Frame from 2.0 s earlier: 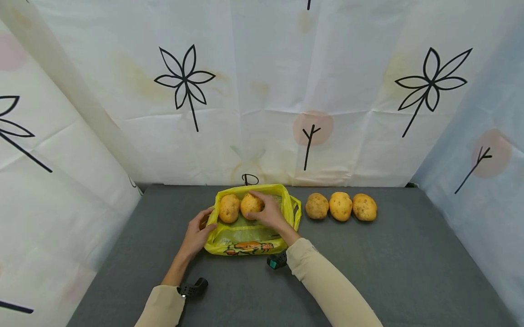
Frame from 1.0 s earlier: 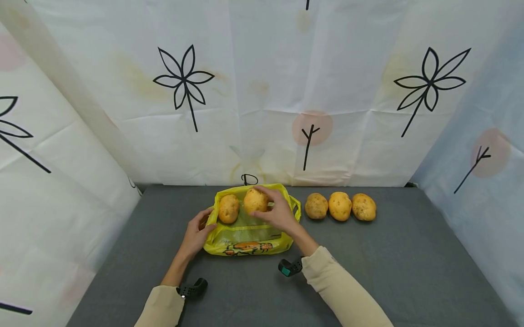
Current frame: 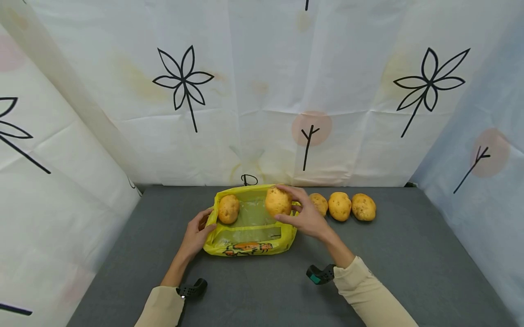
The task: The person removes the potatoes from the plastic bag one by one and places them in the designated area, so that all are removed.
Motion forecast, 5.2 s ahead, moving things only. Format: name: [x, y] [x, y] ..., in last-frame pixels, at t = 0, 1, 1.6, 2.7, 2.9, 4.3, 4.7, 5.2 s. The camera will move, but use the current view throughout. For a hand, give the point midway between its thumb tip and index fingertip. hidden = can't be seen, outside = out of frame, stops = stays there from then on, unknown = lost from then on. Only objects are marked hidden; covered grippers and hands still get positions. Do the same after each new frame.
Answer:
yellow potato: [278, 203] [318, 201] [342, 195] [388, 201] [391, 202] [388, 208] stops
right hand: [274, 202] [316, 199] [341, 193] [387, 193] [390, 195] [387, 201] stops

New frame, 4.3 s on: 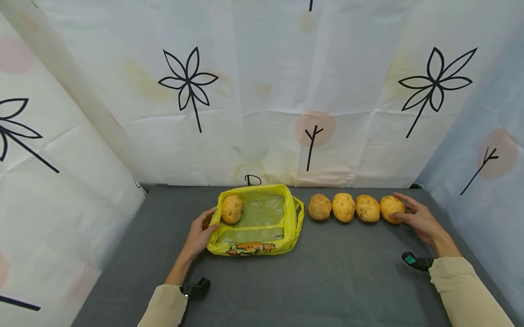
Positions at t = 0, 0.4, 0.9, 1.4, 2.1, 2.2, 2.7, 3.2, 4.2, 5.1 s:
right hand: [391, 203] [393, 201] [395, 202] [398, 199] [363, 190] [355, 191] [311, 196] [275, 200] [231, 204] [223, 207]

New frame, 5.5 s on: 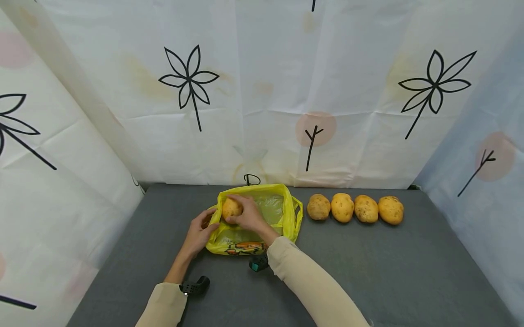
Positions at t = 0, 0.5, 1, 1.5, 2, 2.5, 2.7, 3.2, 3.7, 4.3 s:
yellow potato: [232, 210] [237, 208] [245, 206] [259, 205] [279, 204] [297, 201] [308, 200] [341, 196] [373, 195] [404, 199]
right hand: [225, 208] [231, 206] [241, 206] [256, 206] [277, 204] [296, 201] [307, 200] [342, 195] [374, 192] [407, 195]

